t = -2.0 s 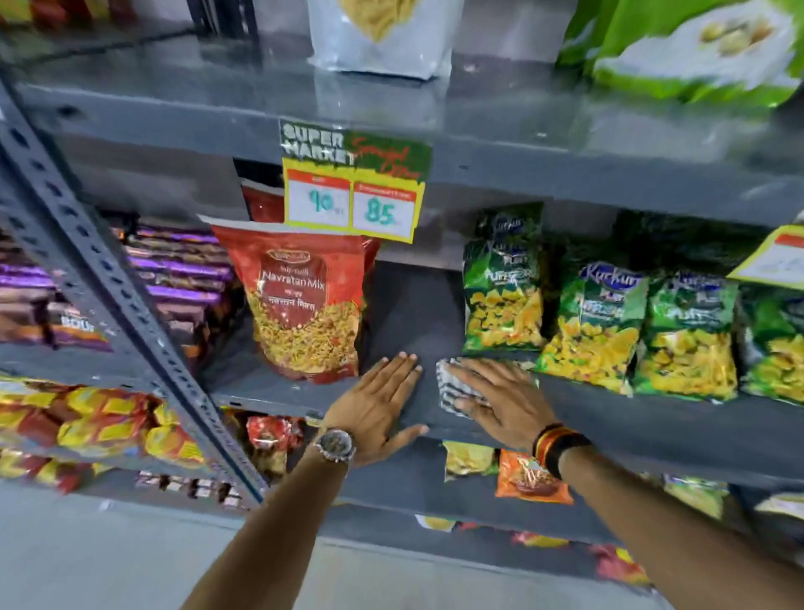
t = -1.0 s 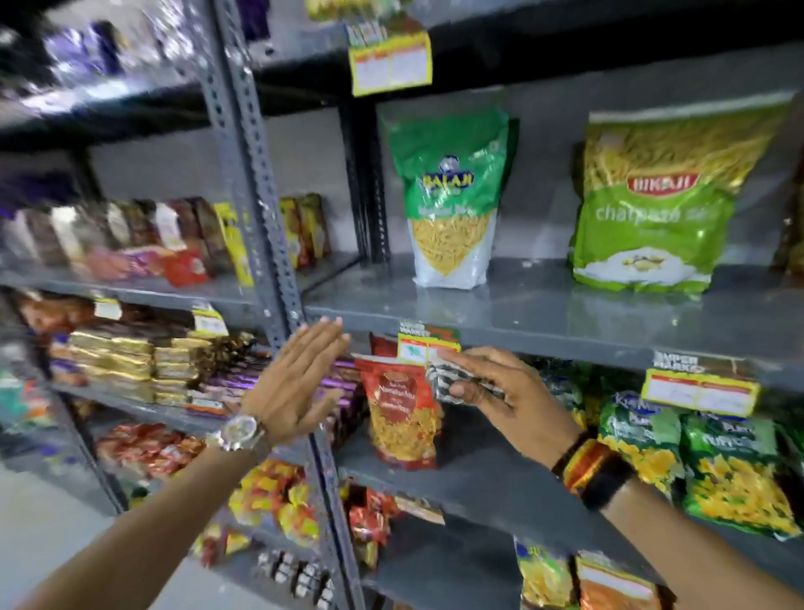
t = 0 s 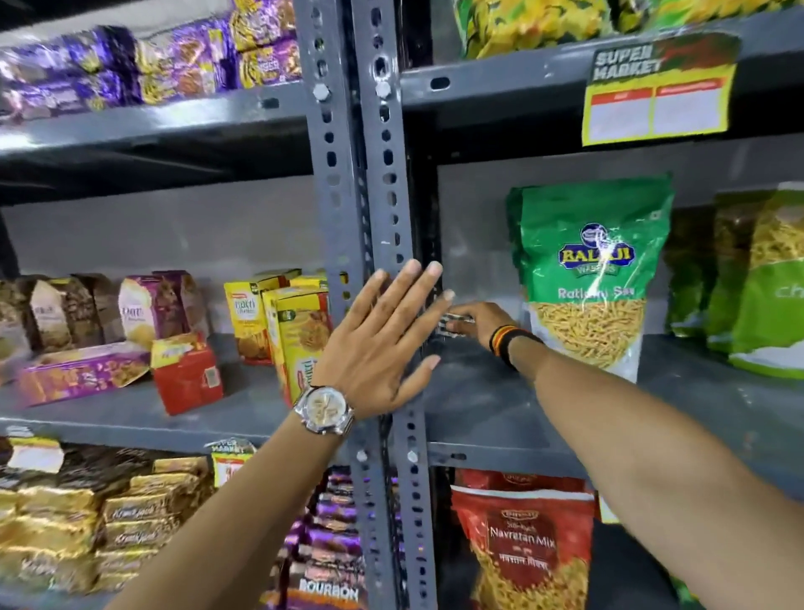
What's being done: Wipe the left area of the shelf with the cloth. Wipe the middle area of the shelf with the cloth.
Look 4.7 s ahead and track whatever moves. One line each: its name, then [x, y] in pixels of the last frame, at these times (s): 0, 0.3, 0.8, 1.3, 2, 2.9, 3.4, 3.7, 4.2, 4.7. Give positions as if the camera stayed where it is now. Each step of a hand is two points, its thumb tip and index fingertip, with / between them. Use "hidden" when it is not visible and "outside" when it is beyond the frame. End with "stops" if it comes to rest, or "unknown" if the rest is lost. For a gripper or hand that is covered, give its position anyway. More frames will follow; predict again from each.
black and white checkered cloth: [451, 325] [452, 335] [452, 388] [450, 402] [502, 406] [506, 399] [671, 392] [598, 410] [721, 404] [750, 424]
left hand: [434, 348]/[443, 284] [433, 349]/[442, 286] [435, 347]/[443, 283] [435, 351]/[443, 285] [434, 350]/[443, 285] [432, 353]/[440, 287] [526, 423]/[516, 342] [583, 464]/[530, 389] [581, 463]/[528, 393] [575, 462]/[529, 394]
right hand: [441, 327]/[444, 318] [440, 330]/[444, 326] [449, 392]/[431, 379] [442, 407]/[422, 399] [509, 404]/[483, 390] [507, 400]/[489, 388] [661, 388]/[627, 370] [600, 405]/[573, 391] [707, 396]/[675, 383] [753, 425]/[720, 412]

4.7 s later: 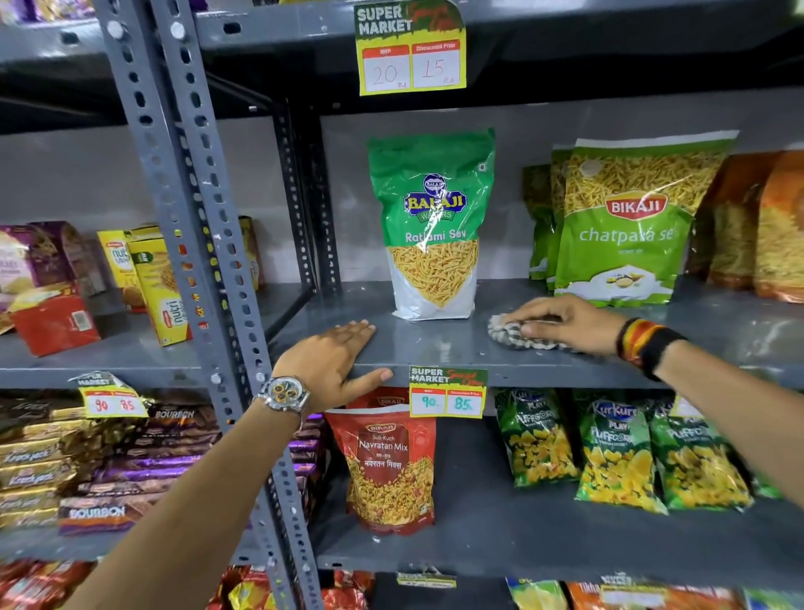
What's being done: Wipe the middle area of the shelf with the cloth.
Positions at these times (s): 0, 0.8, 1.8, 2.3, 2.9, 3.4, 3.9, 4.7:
black and white checkered cloth: [519, 335] [537, 295] [494, 291] [540, 309] [556, 320] [655, 307] [581, 314] [639, 340]
left hand: [387, 371]/[372, 323] [448, 364]/[449, 328] [450, 363]/[451, 333] [452, 364]/[449, 336] [455, 362]/[450, 335] [484, 364]/[465, 338] [570, 367]/[530, 325] [562, 369]/[531, 328]
right hand: [520, 335]/[501, 327] [532, 288]/[520, 276] [486, 290]/[478, 283] [528, 301]/[517, 292] [542, 316]/[530, 302] [644, 300]/[626, 284] [581, 311]/[563, 304] [642, 339]/[620, 328]

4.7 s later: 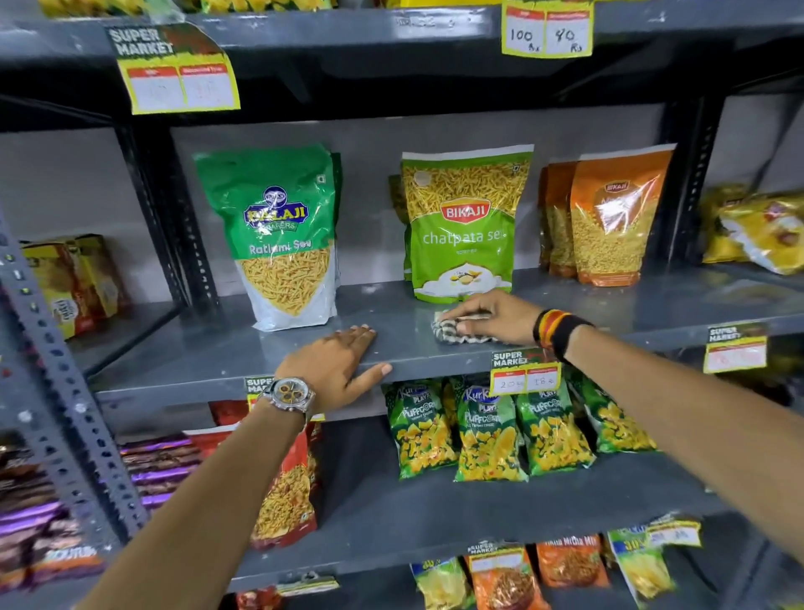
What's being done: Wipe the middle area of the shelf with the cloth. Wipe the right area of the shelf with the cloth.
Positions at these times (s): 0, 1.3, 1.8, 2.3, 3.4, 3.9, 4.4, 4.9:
black and white checkered cloth: [459, 331] [566, 326] [478, 306] [537, 311] [506, 258] [498, 271] [580, 314] [590, 327]
left hand: [387, 364]/[372, 329] [489, 354]/[453, 318] [467, 356]/[430, 318] [465, 355]/[429, 320] [528, 348]/[502, 317] [528, 348]/[499, 320] [543, 345]/[505, 317] [537, 347]/[506, 319]
right hand: [459, 330]/[445, 321] [568, 331]/[545, 321] [474, 305]/[466, 296] [526, 310]/[513, 300] [505, 260]/[500, 254] [499, 272]/[493, 270] [575, 307]/[558, 300] [595, 326]/[575, 319]

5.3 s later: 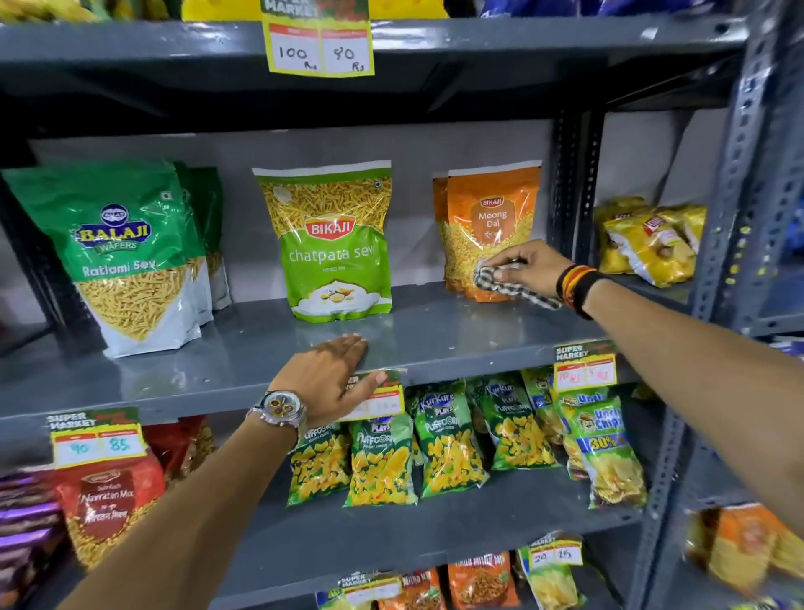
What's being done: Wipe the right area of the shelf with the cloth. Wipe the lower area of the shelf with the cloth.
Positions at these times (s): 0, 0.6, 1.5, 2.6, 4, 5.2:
black and white checkered cloth: [509, 285] [456, 307] [584, 306] [532, 274] [594, 320] [574, 305]
left hand: [385, 371]/[366, 341] [473, 352]/[436, 322] [477, 355]/[449, 321] [536, 342]/[512, 310] [543, 344]/[511, 314] [528, 346]/[498, 313]
right hand: [496, 278]/[486, 270] [457, 304]/[445, 300] [569, 300]/[555, 289] [525, 273]/[521, 270] [587, 314]/[574, 307] [563, 296]/[548, 289]

